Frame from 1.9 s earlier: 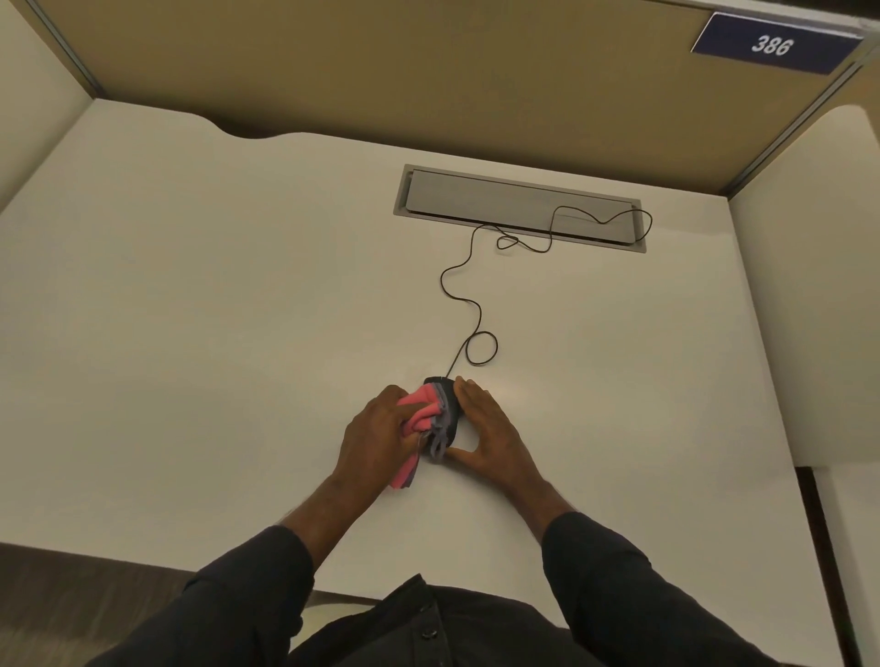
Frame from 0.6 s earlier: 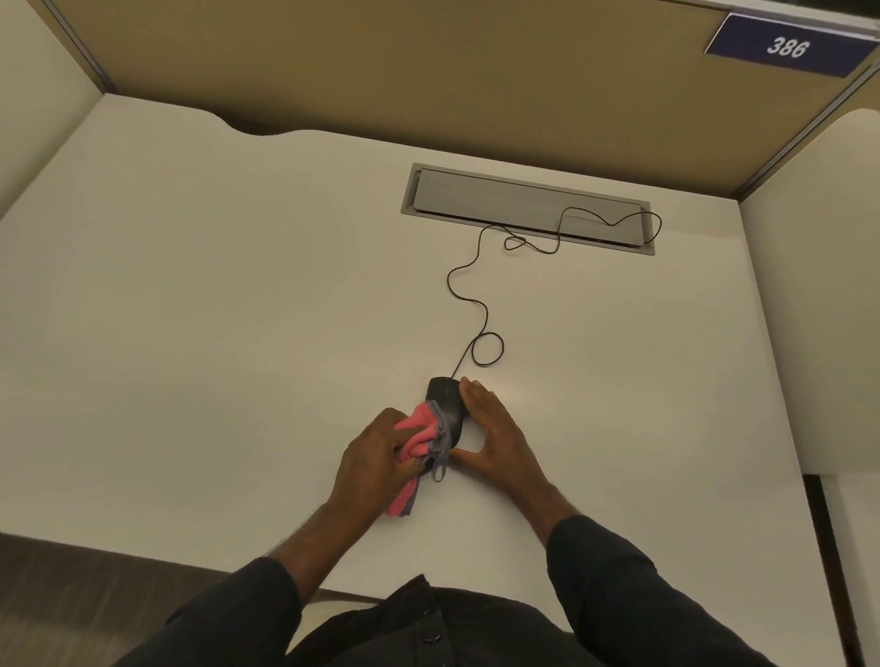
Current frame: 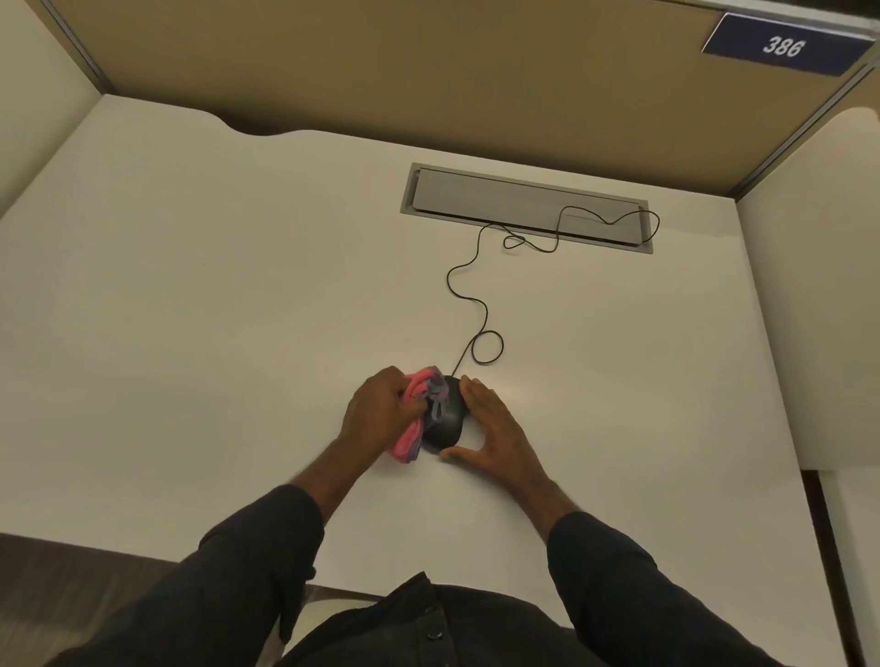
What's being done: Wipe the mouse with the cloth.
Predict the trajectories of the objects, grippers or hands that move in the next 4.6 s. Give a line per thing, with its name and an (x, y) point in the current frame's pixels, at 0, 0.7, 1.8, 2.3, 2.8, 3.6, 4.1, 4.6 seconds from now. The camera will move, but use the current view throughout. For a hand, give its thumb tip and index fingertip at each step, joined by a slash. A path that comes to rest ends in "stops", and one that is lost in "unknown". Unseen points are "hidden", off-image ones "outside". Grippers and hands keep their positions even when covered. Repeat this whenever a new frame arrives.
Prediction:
pink cloth with grey trim: (418, 410) (413, 427) (435, 444) (451, 431) (468, 416) (452, 407) (447, 393) (420, 392)
left hand: (423, 400)/(412, 398) (415, 433)/(401, 418) (442, 455)/(434, 435) (461, 439)/(440, 424) (475, 412)/(465, 404) (462, 391)/(442, 394) (451, 375)/(439, 393) (426, 373)/(416, 392)
right hand: (440, 447)/(468, 381) (440, 446)/(467, 380) (439, 446)/(466, 379) (447, 438)/(478, 374) (450, 431)/(474, 388) (433, 446)/(481, 362) (434, 443)/(484, 364) (434, 450)/(479, 368)

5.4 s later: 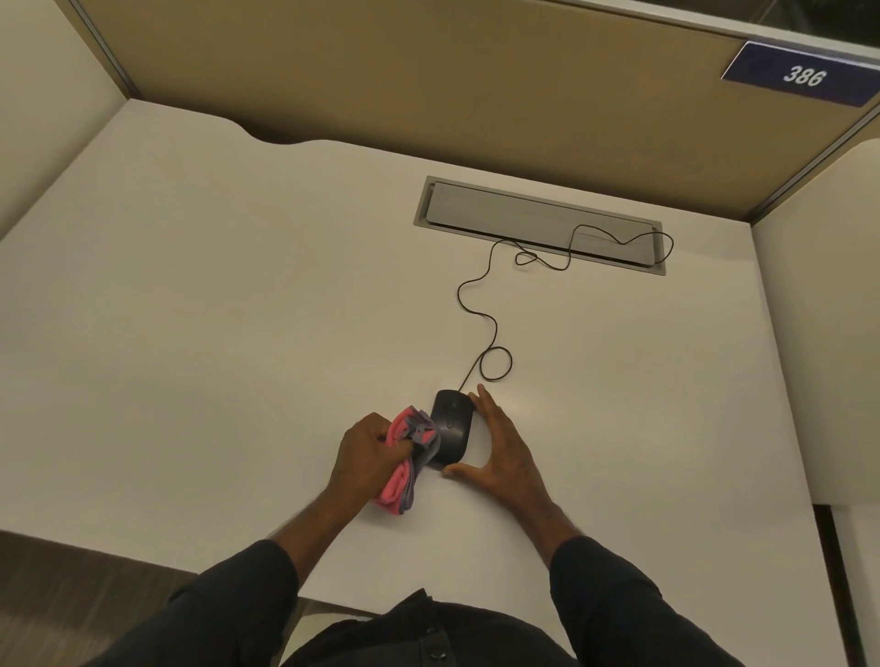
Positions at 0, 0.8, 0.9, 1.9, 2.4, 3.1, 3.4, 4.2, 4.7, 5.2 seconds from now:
pink cloth with grey trim: (408, 454) (398, 500) (396, 503) (427, 413) (460, 422) (536, 384) (483, 403) (478, 406) (488, 413) (488, 433)
left hand: (410, 436)/(397, 447) (399, 478)/(387, 474) (397, 480)/(386, 475) (418, 384)/(379, 316) (451, 398)/(432, 329) (442, 464)/(434, 378) (447, 468)/(435, 377) (448, 467)/(437, 382) stops
right hand: (440, 467)/(480, 388) (440, 468)/(479, 388) (442, 468)/(483, 387) (448, 410)/(432, 389) (487, 404)/(482, 383) (529, 395)/(526, 389) (478, 423)/(494, 381) (462, 421)/(477, 386) (469, 423)/(484, 393) (466, 445)/(486, 412)

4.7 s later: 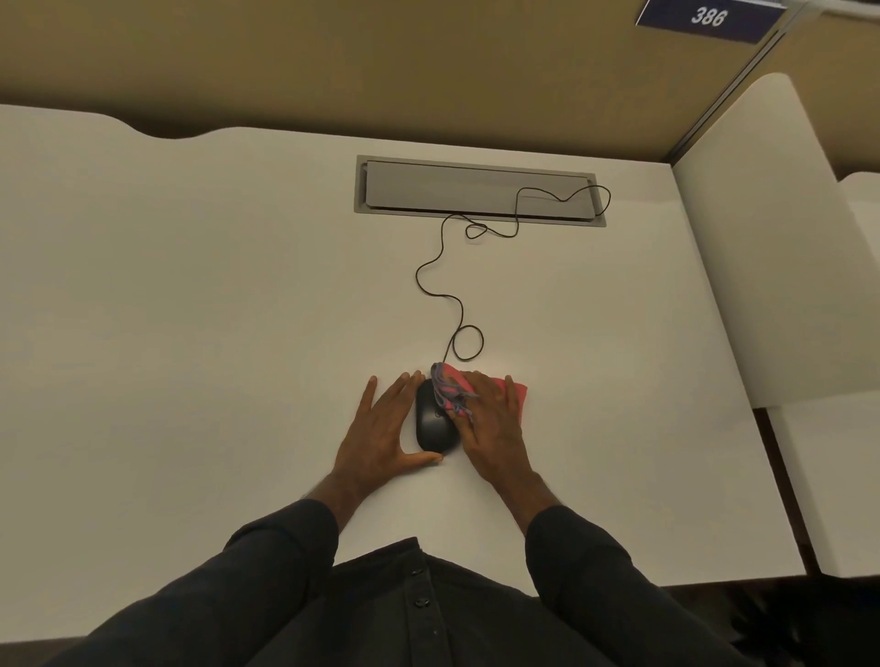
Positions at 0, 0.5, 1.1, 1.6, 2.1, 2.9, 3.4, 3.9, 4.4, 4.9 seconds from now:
pink cloth with grey trim: (472, 393) (475, 413) (483, 436) (483, 416) (484, 453) (475, 403) (480, 430) (479, 468) (476, 403) (480, 444)
right hand: (455, 408)/(464, 375) (456, 428)/(470, 393) (454, 447)/(465, 401) (452, 422)/(463, 379) (445, 469)/(463, 421) (449, 400)/(450, 370) (448, 445)/(460, 403) (437, 477)/(446, 427) (447, 397)/(453, 367) (442, 458)/(457, 412)

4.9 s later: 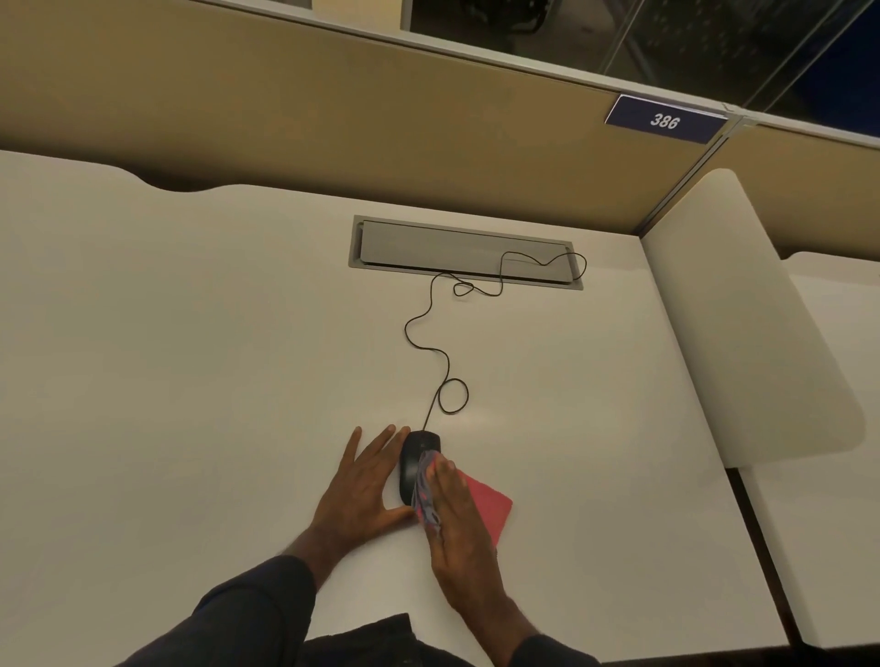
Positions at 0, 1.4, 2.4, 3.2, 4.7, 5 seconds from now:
pink cloth with grey trim: (463, 501) (451, 463) (459, 519) (469, 489) (465, 522) (459, 470)
right hand: (425, 515)/(441, 467) (402, 481)/(411, 426) (429, 549)/(410, 495) (435, 494)/(450, 453) (425, 527)/(437, 485) (431, 457)/(431, 436)

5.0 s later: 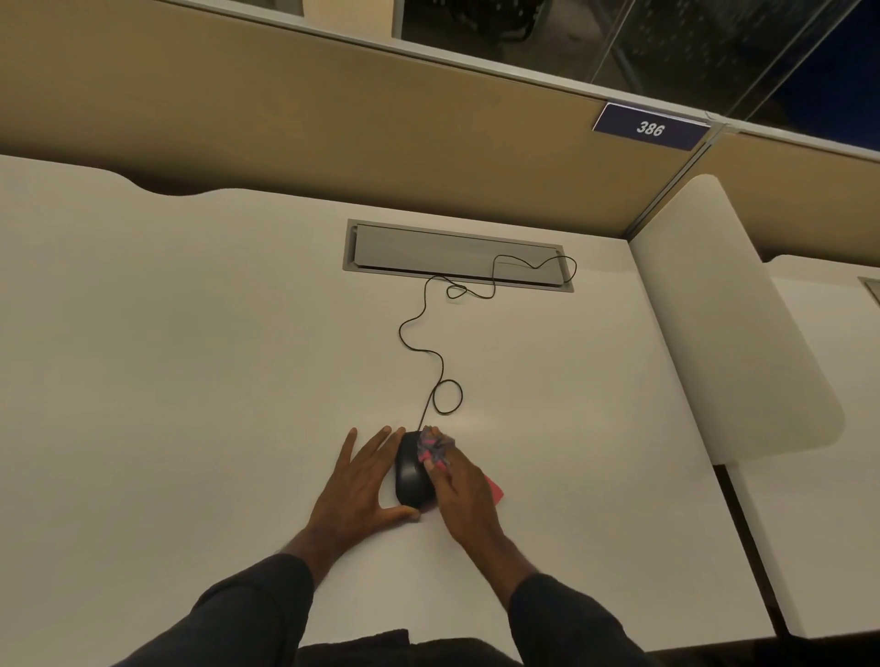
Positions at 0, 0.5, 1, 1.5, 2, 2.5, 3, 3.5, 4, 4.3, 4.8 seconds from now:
pink cloth with grey trim: (454, 469) (446, 464) (446, 476) (450, 521) (459, 540) (465, 486) (461, 466) (462, 468) (457, 467) (460, 485) (463, 510)
right hand: (427, 457)/(426, 436) (400, 467)/(405, 425) (400, 499)/(400, 448) (398, 561)/(402, 494) (416, 555)/(427, 503) (436, 482)/(448, 446) (433, 453)/(438, 423) (430, 465)/(440, 426) (416, 475)/(425, 429) (425, 507)/(427, 455) (427, 534)/(429, 487)

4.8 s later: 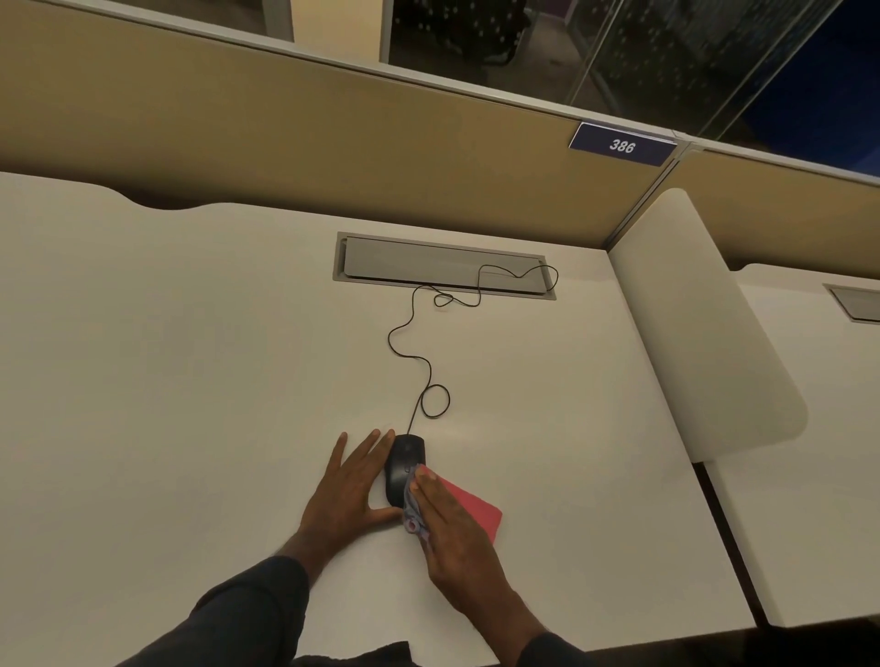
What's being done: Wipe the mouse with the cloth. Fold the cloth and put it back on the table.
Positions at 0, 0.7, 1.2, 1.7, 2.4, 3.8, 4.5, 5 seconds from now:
pink cloth with grey trim: (451, 509) (473, 511) (478, 508) (416, 498) (495, 428) (600, 385) (613, 381) (610, 367)
left hand: (414, 510)/(392, 432) (413, 518)/(392, 433) (366, 449)/(363, 417) (398, 498)/(396, 485) (502, 431)/(483, 391) (596, 412)/(608, 375) (558, 368)/(556, 369) (557, 340)/(561, 338)
right hand: (416, 533)/(418, 488) (474, 497)/(473, 467) (496, 489)/(483, 480) (442, 464)/(431, 452) (512, 430)/(515, 396) (598, 378)/(590, 375) (663, 348)/(645, 342) (670, 346)/(656, 348)

